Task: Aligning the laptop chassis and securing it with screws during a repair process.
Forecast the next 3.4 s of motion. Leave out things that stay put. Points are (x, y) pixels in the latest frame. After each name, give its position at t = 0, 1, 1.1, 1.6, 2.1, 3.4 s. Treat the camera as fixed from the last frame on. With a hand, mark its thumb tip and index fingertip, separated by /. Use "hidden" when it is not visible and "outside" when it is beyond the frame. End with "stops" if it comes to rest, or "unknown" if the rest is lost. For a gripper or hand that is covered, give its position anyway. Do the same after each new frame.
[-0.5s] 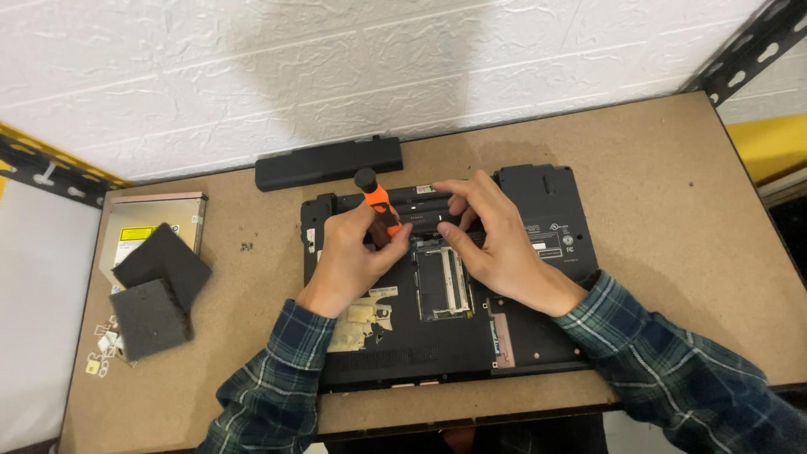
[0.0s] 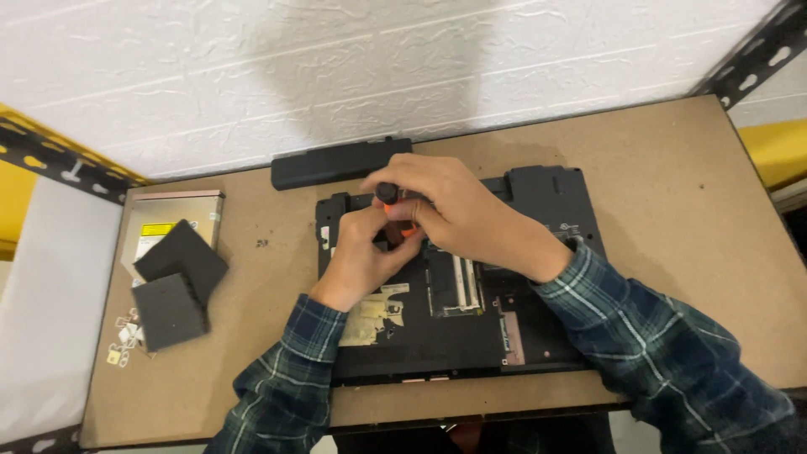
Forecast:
orange and black screwdriver: (397, 212) (389, 212) (388, 209) (381, 207) (387, 207) (393, 208)
left hand: (425, 236)/(413, 230) (418, 229)/(411, 227) (420, 227)/(405, 215) (420, 229)/(395, 234) (422, 230)/(407, 231) (418, 229)/(409, 231)
right hand: (383, 211)/(364, 194) (389, 203)/(353, 188) (380, 210)/(362, 192) (376, 215)/(350, 184) (369, 235)/(347, 168) (382, 230)/(348, 152)

